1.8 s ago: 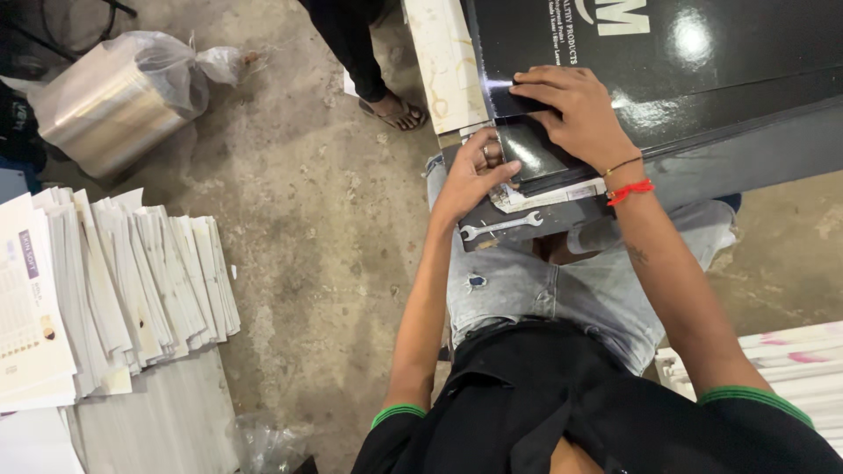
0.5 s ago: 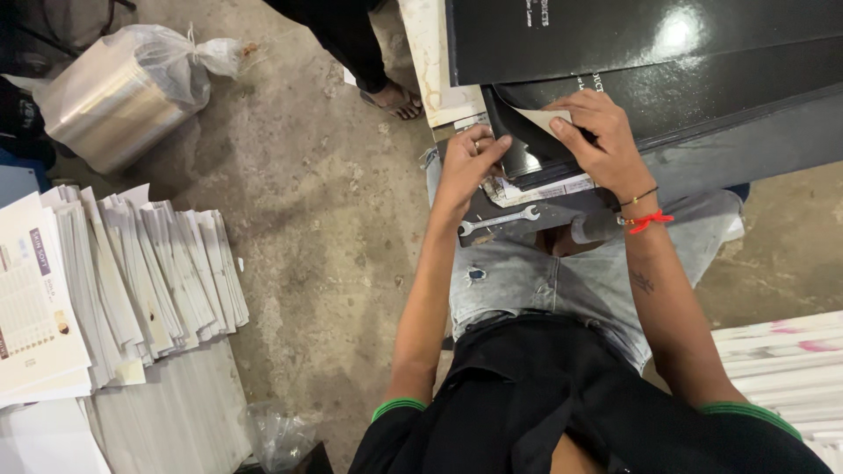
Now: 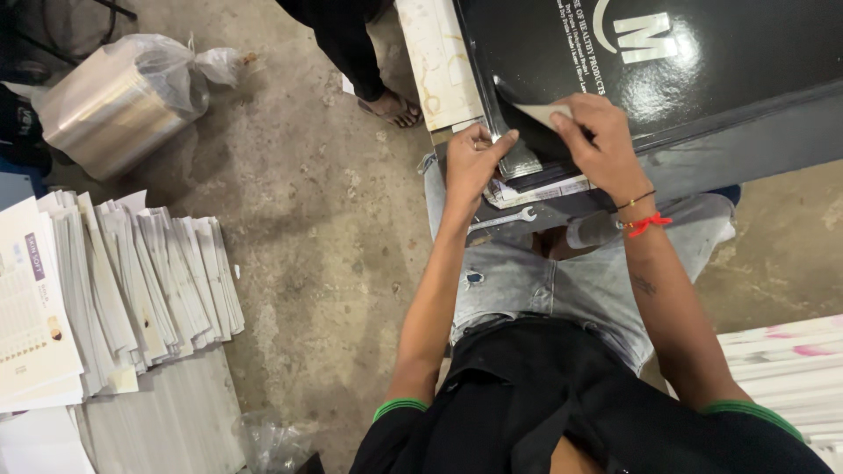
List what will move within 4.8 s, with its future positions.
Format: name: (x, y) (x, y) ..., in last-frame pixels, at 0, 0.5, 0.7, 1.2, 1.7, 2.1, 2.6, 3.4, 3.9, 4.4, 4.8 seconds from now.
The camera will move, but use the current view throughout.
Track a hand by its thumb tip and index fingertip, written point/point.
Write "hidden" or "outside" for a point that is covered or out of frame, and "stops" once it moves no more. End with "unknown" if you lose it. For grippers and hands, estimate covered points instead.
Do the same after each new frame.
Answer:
glossy black printed sheet: (665, 63) (664, 57) (660, 54) (661, 44) (661, 44) (661, 44) hidden hidden hidden hidden hidden
glossy black printed sheet: hidden hidden hidden (667, 108) (675, 101) (693, 79) (696, 56) (666, 47) (647, 33) stops
glossy black printed sheet: hidden hidden hidden hidden hidden hidden hidden hidden (540, 151) (658, 115) (667, 88)
left hand: (515, 130)/(494, 148) (513, 133)/(497, 151) (503, 136)/(508, 137) (502, 139)/(504, 144) (502, 142)/(506, 143) (506, 148)/(508, 144) (508, 154)/(509, 140) (512, 153)/(507, 138) (514, 150)/(502, 146) (513, 149)/(505, 143) (511, 150)/(513, 134)
right hand: (554, 114)/(553, 111) (505, 98)/(496, 86) (503, 123)/(496, 97) (524, 171)/(538, 124) (533, 150)/(535, 128) (538, 143)/(541, 130) (564, 124)/(552, 100) (535, 133)/(541, 103) (536, 174)/(542, 136) (547, 149)/(556, 125) (557, 138)/(565, 125)

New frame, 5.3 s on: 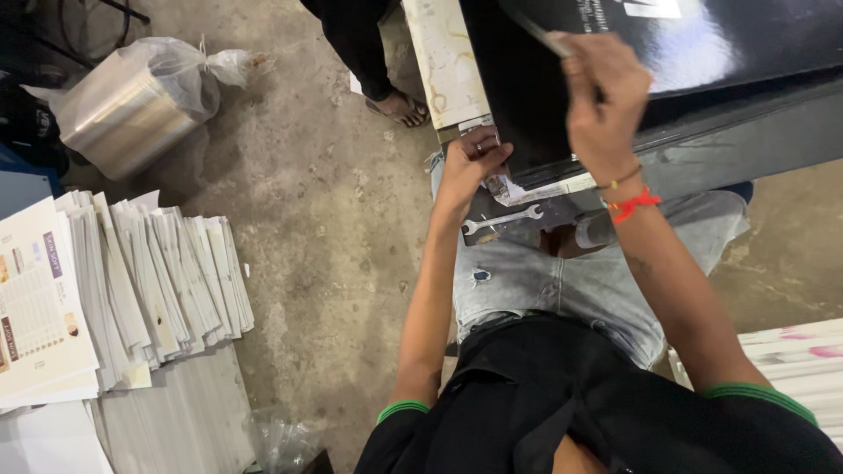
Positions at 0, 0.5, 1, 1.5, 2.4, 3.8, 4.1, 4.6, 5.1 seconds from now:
glossy black printed sheet: (685, 42) (650, 58) (647, 58) (647, 58) hidden hidden hidden hidden hidden
glossy black printed sheet: hidden hidden (655, 120) (652, 119) (716, 50) (641, 56) (641, 56) (641, 56) hidden
glossy black printed sheet: hidden hidden hidden hidden (554, 97) (654, 115) (651, 115) (647, 89) (653, 71)
right hand: (570, 63)/(560, 54) (533, 162)/(536, 132) (537, 168)/(542, 137) (539, 161)/(546, 141) (610, 61)/(603, 49) (533, 170)/(540, 141) (531, 172)/(539, 136) (530, 162)/(538, 131) (529, 162)/(537, 134)

